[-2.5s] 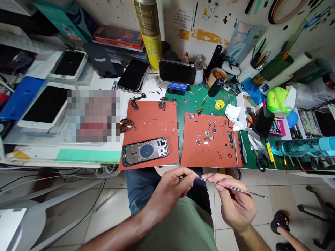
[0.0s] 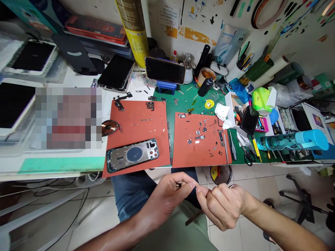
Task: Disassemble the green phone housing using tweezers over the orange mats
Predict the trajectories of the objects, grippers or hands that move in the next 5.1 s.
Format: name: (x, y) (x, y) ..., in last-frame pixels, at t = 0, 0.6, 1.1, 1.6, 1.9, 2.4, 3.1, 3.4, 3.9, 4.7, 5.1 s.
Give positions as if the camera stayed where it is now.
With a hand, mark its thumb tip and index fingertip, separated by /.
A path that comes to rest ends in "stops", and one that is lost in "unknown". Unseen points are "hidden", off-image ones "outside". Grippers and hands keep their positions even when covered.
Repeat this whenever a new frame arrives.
metal tweezers: (195, 217) (219, 141) (220, 141) (216, 142) (218, 171) (205, 186) (207, 93) (249, 140) (241, 144) (238, 142) (238, 142)
small black phone component: (178, 184) hidden hidden hidden (191, 176) (197, 183) hidden hidden hidden hidden hidden
left hand: (199, 183)/(197, 193) (190, 182)/(194, 183) (193, 180)/(198, 184) (190, 174)/(198, 176) (182, 163)/(199, 163) (188, 166)/(200, 163) (196, 184)/(189, 197) (196, 182)/(188, 191) (197, 192)/(195, 195) (144, 177)/(148, 161) (135, 170)/(131, 144)
right hand: (200, 195)/(198, 199) (214, 146)/(216, 152) (216, 146)/(219, 153) (216, 144)/(217, 151) (210, 167)/(209, 173) (203, 183)/(196, 183) (206, 102)/(205, 106) (248, 144)/(241, 142) (245, 148)/(240, 143) (215, 155)/(212, 156) (212, 157)/(212, 157)

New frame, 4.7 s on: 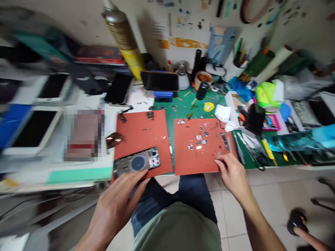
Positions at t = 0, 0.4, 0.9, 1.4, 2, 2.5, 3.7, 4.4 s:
green phone housing: (136, 163) (135, 165) (140, 167) (136, 178) (155, 179) (153, 179) (160, 183) (167, 191)
left hand: (146, 185)/(148, 170) (138, 178)/(133, 154) (137, 177)/(135, 153) (131, 187)/(142, 162) (160, 180)/(152, 165) (161, 180)/(148, 170) (164, 183)/(167, 165) (170, 195)/(170, 168)
right hand: (218, 159)/(215, 160) (215, 161)/(215, 161) (216, 164)/(214, 163) (211, 174)/(207, 172) (162, 184)/(162, 178) (163, 184)/(159, 182) (164, 185)/(166, 178) (217, 160)/(215, 160)

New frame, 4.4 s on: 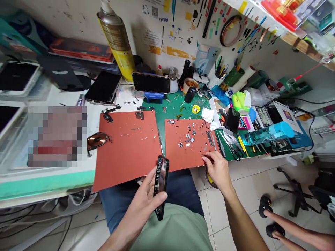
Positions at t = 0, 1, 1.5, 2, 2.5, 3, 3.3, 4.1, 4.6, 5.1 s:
green phone housing: (161, 187) (169, 184) (155, 198) (144, 214) (127, 202) (129, 194) (130, 189) (131, 185) stops
left hand: (165, 188)/(162, 166) (172, 193)/(168, 169) (145, 175)/(171, 181) (133, 199)/(158, 182) (108, 194)/(121, 172) (109, 188)/(125, 168) (114, 184)/(123, 164) (118, 178)/(125, 160) (120, 179)/(124, 159) (123, 182)/(125, 159)
right hand: (205, 156)/(203, 156) (182, 177)/(176, 176) (167, 170)/(165, 175) (156, 171)/(153, 175) (157, 135)/(154, 139) (157, 135)/(156, 142) (141, 160)/(146, 163) (137, 157)/(147, 159) (137, 160)/(144, 155) (144, 164)/(142, 158)

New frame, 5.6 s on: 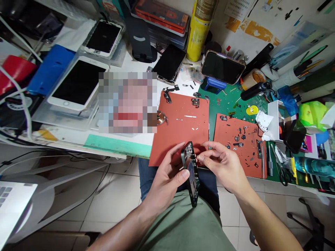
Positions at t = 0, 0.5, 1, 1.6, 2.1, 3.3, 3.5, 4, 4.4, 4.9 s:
left hand: (188, 169)/(184, 145) (192, 176)/(187, 147) (193, 174)/(186, 146) (195, 173)/(187, 146) (190, 171)/(184, 145) (193, 173)/(187, 147) (195, 174)/(187, 147) (192, 169)/(186, 146) (190, 166)/(187, 148) (190, 166)/(186, 147)
right hand: (200, 156)/(200, 147) (202, 156)/(200, 147) (203, 153)/(199, 150) (206, 163)/(194, 157) (203, 156)/(199, 160) (198, 156)/(195, 160) (198, 155)/(195, 159) (200, 151)/(195, 154) (197, 154)/(196, 157) (197, 155)/(194, 158)

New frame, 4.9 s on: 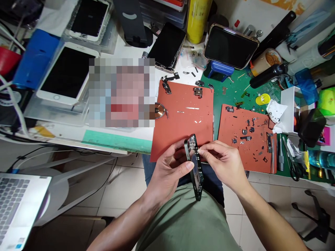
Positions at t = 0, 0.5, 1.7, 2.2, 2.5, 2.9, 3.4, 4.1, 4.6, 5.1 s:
green phone housing: (194, 167) (194, 167) hidden hidden hidden (193, 161) (192, 164) (188, 164) (189, 165) (191, 160)
right hand: (200, 150)/(198, 153) (200, 149)/(197, 153) (226, 167)/(214, 174) (241, 165)/(233, 163) (261, 160)/(255, 159) (263, 163)/(258, 164) (222, 177)/(214, 183) (223, 180)/(215, 182) (218, 186)/(216, 177) (223, 187)/(220, 177)

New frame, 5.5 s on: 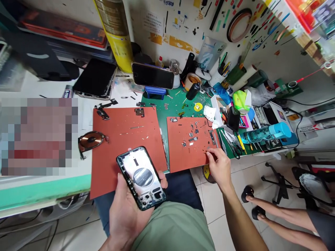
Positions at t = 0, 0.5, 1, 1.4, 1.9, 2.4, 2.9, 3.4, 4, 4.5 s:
green phone housing: (141, 178) (145, 178) (148, 180) (146, 181) (147, 181) (147, 180) (149, 178) (151, 177) stops
left hand: (123, 168)/(146, 167) (135, 168)/(157, 168) (132, 172)/(159, 170) (127, 176)/(154, 169) (127, 175)/(152, 167) (126, 176)/(151, 168) (127, 174)/(150, 167) (130, 173)/(150, 161) (131, 174)/(152, 167) (131, 176)/(157, 168)
right hand: (210, 151)/(206, 151) (206, 155)/(204, 157) (167, 181)/(169, 172) (166, 182)/(168, 173) (169, 183)/(158, 183) (172, 182)/(161, 183) (171, 182)/(160, 178) (172, 185)/(163, 171) (173, 182)/(165, 172) (174, 187)/(167, 170)

